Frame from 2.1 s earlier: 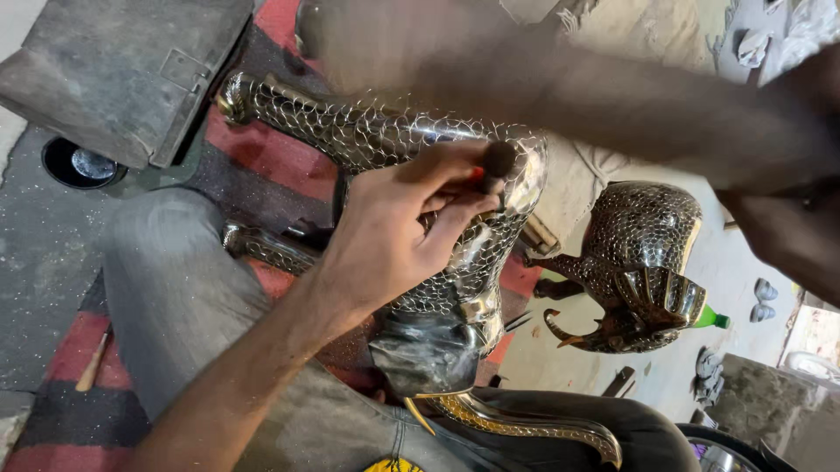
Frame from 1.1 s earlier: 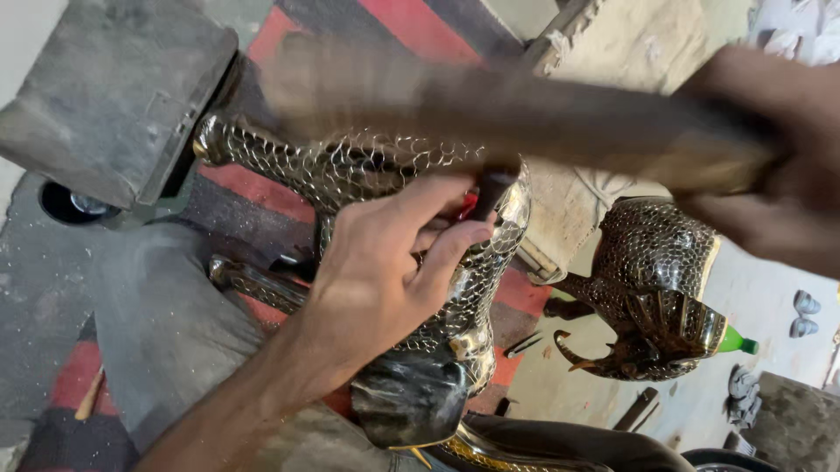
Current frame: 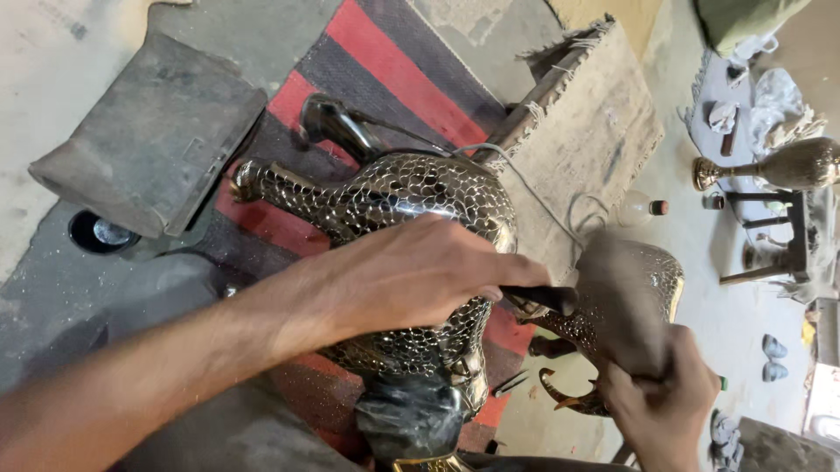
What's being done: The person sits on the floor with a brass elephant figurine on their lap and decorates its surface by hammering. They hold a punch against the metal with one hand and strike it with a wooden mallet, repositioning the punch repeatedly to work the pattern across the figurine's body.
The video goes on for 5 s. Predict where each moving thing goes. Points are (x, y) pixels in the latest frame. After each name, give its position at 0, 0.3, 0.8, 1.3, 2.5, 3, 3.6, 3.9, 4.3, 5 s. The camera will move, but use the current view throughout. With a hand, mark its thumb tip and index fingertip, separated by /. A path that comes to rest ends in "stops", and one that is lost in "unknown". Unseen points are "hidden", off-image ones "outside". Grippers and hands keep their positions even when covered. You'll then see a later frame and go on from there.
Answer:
dark metal punch with red band: (535, 296) (530, 329) (514, 347) (534, 281) (493, 287) (431, 288) hidden hidden hidden (475, 232)
wooden mallet stick: (623, 308) (719, 426) (574, 387) (678, 318) (759, 214) (477, 252) (475, 266) (500, 261) (578, 259) (748, 273)
left hand: (477, 284)/(553, 277) (481, 283)/(553, 313) (499, 315)/(532, 350) (513, 300)/(565, 282) (472, 303)/(497, 278) (450, 298)/(440, 283) (455, 293)/(433, 272) (465, 296)/(472, 273) (476, 305)/(487, 280) (467, 266)/(485, 213)
right hand: (612, 348)/(628, 336) (587, 349)/(599, 360) (570, 365)/(578, 366) (574, 356)/(585, 360) (657, 296)/(687, 281) (644, 273)/(635, 252) (639, 271)/(627, 239) (650, 293)/(647, 262) (679, 304)/(711, 282) (679, 284)/(679, 279)

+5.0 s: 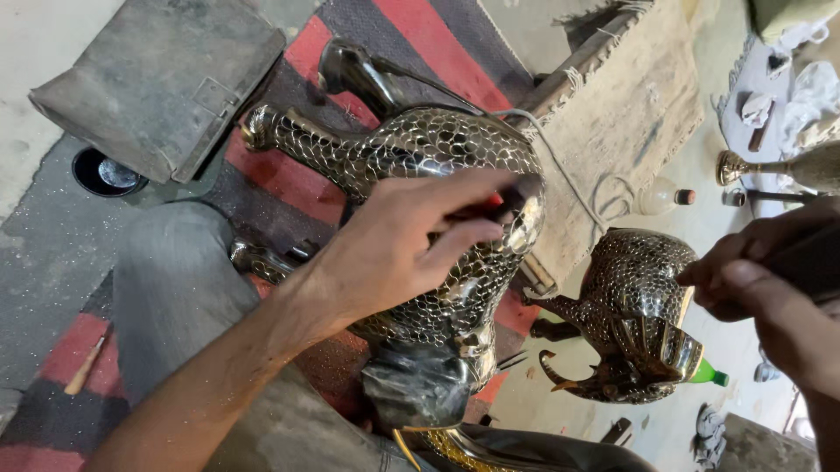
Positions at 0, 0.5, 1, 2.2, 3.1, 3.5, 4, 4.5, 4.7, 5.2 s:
dark metal punch with red band: (509, 197) (530, 227) (482, 216) (528, 227) (495, 218) (483, 154) (593, 232) (579, 269) (570, 274) (583, 280)
wooden mallet stick: (801, 262) (692, 239) (583, 174) (608, 197) (593, 204) (737, 192) (653, 316) (661, 395) (607, 403) (666, 384)
left hand: (496, 233)/(522, 177) (505, 246)/(540, 201) (478, 242)/(479, 206) (508, 252)/(531, 208) (486, 235)/(500, 203) (492, 189)/(502, 141) (541, 211)/(616, 236) (531, 241)/(587, 275) (534, 252)/(578, 279) (526, 255)/(549, 262)
right hand: (720, 269)/(718, 264) (689, 263)/(707, 242) (703, 246)/(715, 212) (670, 275)/(699, 266) (710, 273)/(739, 265) (619, 300)/(636, 294) (533, 339)/(539, 340) (559, 348)/(579, 363) (576, 348)/(605, 365) (562, 336)/(579, 346)

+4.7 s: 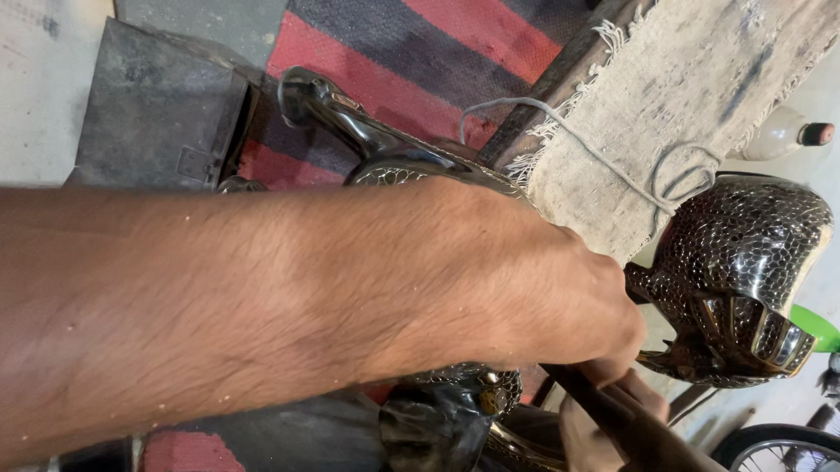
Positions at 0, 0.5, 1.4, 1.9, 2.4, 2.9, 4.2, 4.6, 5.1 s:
dark metal punch with red band: (572, 382) (589, 390) (490, 265) (536, 274) (586, 340) (559, 399) (602, 438) (595, 352) (576, 396)
wooden mallet stick: (656, 443) (732, 440) (748, 139) (582, 180) (800, 374) outside outside (718, 418) outside
left hand: (525, 356)/(587, 379) (518, 354)/(551, 354) (490, 306)/(486, 243) (520, 311)/(539, 247) (514, 316)/(611, 323) (491, 342)/(585, 399) (518, 378)/(569, 381) (520, 348)/(615, 360) (501, 367)/(598, 409)
right hand: (624, 375)/(660, 396) (604, 367)/(626, 376) (751, 288)/(736, 250) (743, 277)/(732, 237) (661, 351)/(689, 344) (641, 397)/(691, 419) (585, 380)/(618, 391) (588, 395)/(615, 398) (607, 408)/(654, 418)

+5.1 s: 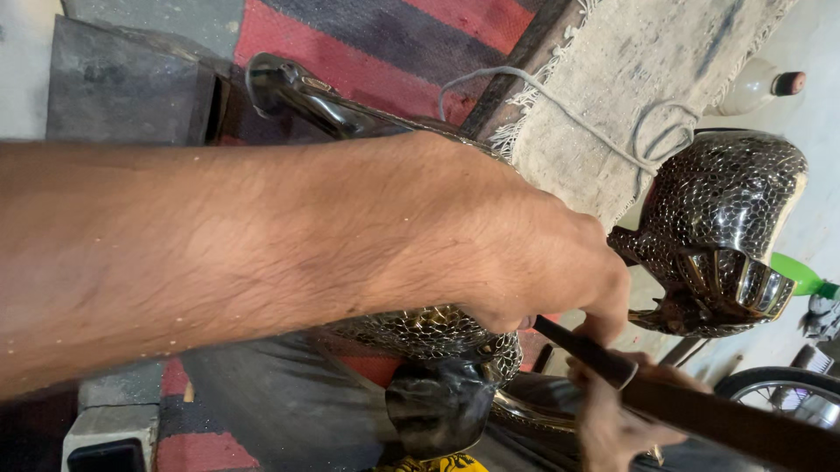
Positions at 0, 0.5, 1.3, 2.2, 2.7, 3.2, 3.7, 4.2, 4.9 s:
dark metal punch with red band: (577, 347) (580, 333) (501, 248) (553, 265) (571, 288) (577, 348) (547, 386) (620, 327) (583, 361)
wooden mallet stick: (735, 426) (679, 342) outside (604, 145) (760, 191) (746, 394) (681, 444) (725, 305) (713, 417)
left hand: (504, 327)/(599, 357) (511, 290)/(594, 326) (500, 288)/(498, 225) (527, 301)/(557, 243) (540, 313)/(595, 268) (523, 301)/(611, 329) (502, 331)/(583, 386) (557, 326)/(643, 320) (509, 337)/(589, 361)
right hand: (608, 360)/(653, 366) (606, 347)/(627, 358) (679, 302)/(712, 275) (691, 258)/(736, 231) (675, 297)/(696, 295) (621, 325)/(653, 333) (588, 346)/(604, 353) (572, 332)/(582, 340) (580, 350)/(610, 349)

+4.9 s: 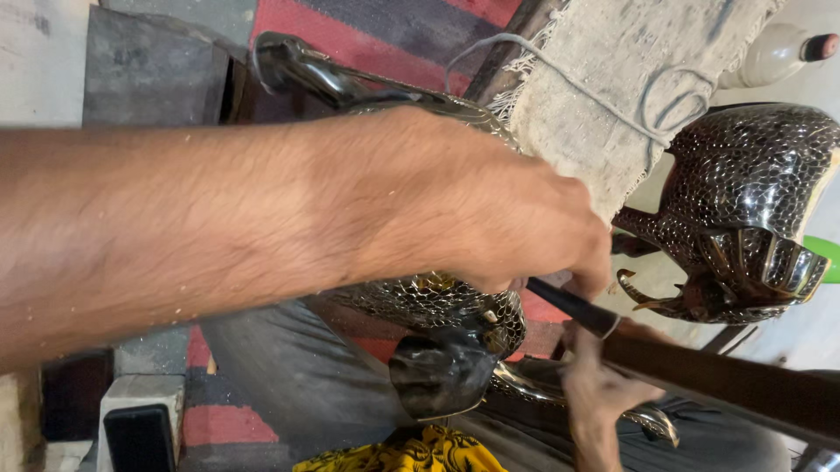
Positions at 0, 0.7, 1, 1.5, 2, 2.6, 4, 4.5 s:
dark metal punch with red band: (567, 303) (537, 225) (488, 217) (508, 220) (556, 240) (567, 302) (580, 288) (569, 307)
wooden mallet stick: (722, 383) (712, 231) (797, 192) (574, 128) (807, 156) (703, 335) (716, 305) (664, 342)
left hand: (493, 279)/(576, 305) (507, 245)/(569, 198) (485, 252)/(496, 190) (500, 259)/(507, 201) (525, 263)/(574, 220) (504, 263)/(586, 277) (516, 277)/(574, 277) (508, 269)/(578, 287)
right hand: (585, 319)/(616, 317) (585, 309)/(598, 315) (651, 287)/(671, 269) (707, 235)/(734, 182) (661, 266)/(702, 265) (601, 311)/(620, 313) (568, 312)/(588, 315) (584, 313)/(591, 328)

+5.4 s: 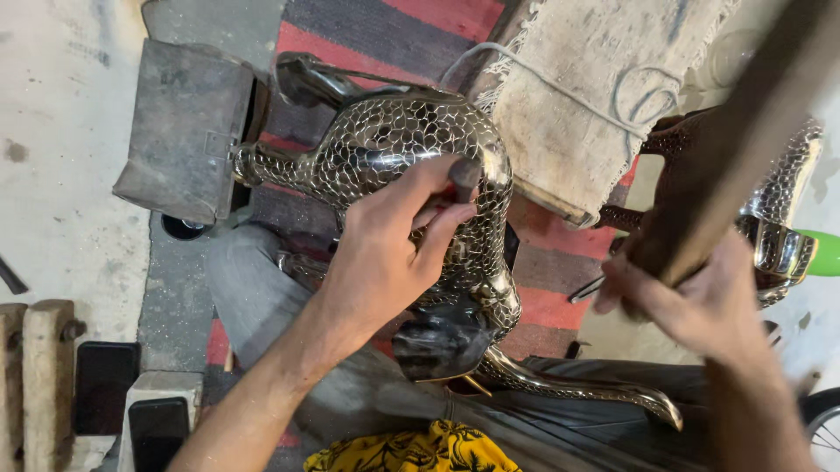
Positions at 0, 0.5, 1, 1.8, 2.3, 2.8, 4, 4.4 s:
dark metal punch with red band: (461, 182) (463, 189) (492, 215) (532, 252) (530, 279) (553, 168) (521, 165) (490, 139)
wooden mallet stick: (742, 144) (675, 116) (520, 168) (726, 299) (575, 296) (660, 224) (734, 119) (599, 90)
left hand: (469, 208)/(465, 162) (468, 211)/(464, 178) (496, 223)/(514, 181) (467, 225)/(549, 229) (491, 245)/(515, 257) (512, 189)/(581, 156) (480, 176)/(541, 141) (471, 169)/(500, 117)
right hand: (615, 268)/(636, 246) (658, 202)/(686, 171) (639, 232)/(664, 178) (583, 275)/(593, 282) (555, 287)/(573, 288) (558, 276)/(577, 281) (612, 209)/(649, 219) (606, 201)/(639, 178)

